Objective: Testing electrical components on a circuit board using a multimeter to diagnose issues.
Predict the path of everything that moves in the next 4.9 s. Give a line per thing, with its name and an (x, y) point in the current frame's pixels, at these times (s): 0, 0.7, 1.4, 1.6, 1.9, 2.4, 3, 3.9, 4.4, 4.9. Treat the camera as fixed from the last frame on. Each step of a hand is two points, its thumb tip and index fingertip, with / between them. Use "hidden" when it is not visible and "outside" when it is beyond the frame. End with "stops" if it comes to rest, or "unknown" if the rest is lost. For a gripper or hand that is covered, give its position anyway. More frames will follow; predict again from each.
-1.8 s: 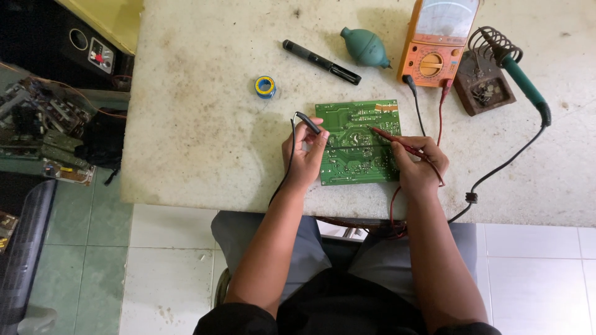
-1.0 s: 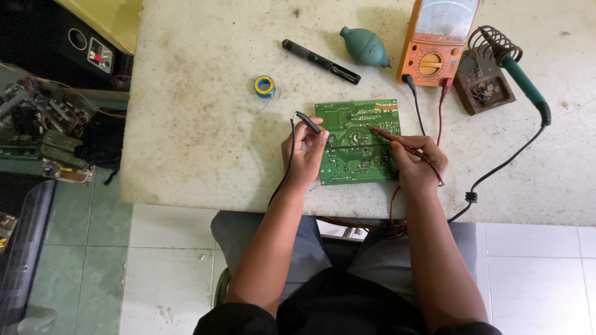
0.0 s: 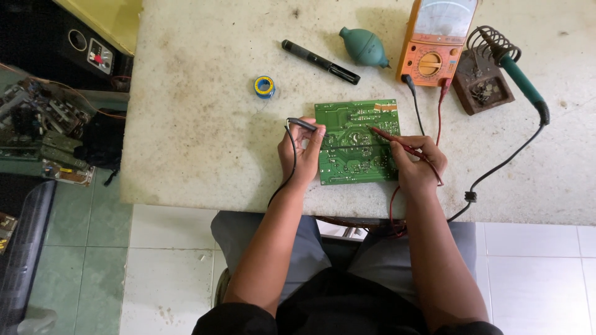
red multimeter probe: (392, 139) (392, 139) (391, 139) (399, 142) (401, 152) stops
right hand: (392, 142)/(399, 139) (391, 143)/(400, 140) (392, 144)/(399, 142) (402, 145)/(409, 146) (406, 154)/(412, 158) stops

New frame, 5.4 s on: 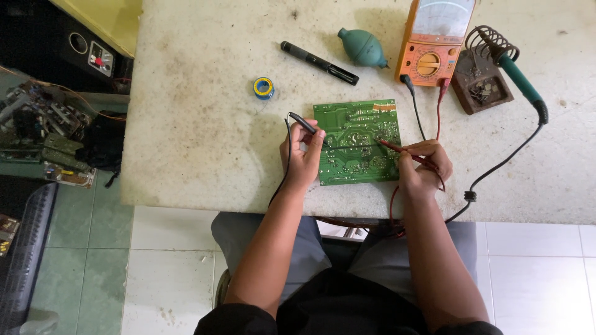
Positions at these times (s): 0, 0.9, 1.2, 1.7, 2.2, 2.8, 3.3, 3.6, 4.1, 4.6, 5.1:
red multimeter probe: (398, 150) (398, 149) (398, 149) (397, 150) (401, 173) stops
right hand: (405, 152)/(410, 155) (405, 152)/(410, 157) (404, 153)/(410, 157) (404, 152)/(409, 156) (408, 177)/(410, 188) stops

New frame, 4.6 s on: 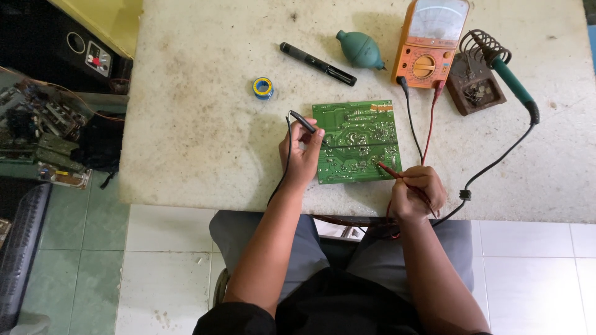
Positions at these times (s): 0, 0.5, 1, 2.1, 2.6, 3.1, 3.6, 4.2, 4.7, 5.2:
black multimeter probe: (305, 124) (306, 124) (305, 124) (319, 135) (325, 140) stops
red multimeter probe: (395, 175) (395, 175) (395, 175) (393, 174) (394, 174) (395, 174) (388, 173) (388, 184) stops
left hand: (321, 130)/(316, 124) (321, 130)/(315, 124) (321, 130)/(316, 123) (337, 144)/(329, 134) (339, 148)/(333, 139) stops
right hand: (403, 179)/(405, 187) (404, 178)/(406, 186) (401, 177)/(405, 185) (403, 178)/(403, 185) (402, 178)/(404, 186) (402, 178)/(403, 186) (388, 178)/(396, 188) (392, 186)/(395, 197) stops

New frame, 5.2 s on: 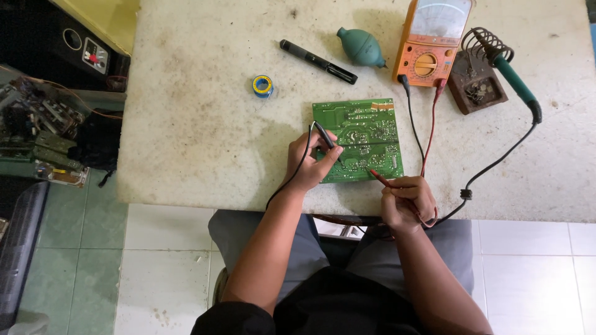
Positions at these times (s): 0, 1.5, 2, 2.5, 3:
right hand: (390, 185)/(393, 197) (379, 181)/(385, 191) stops

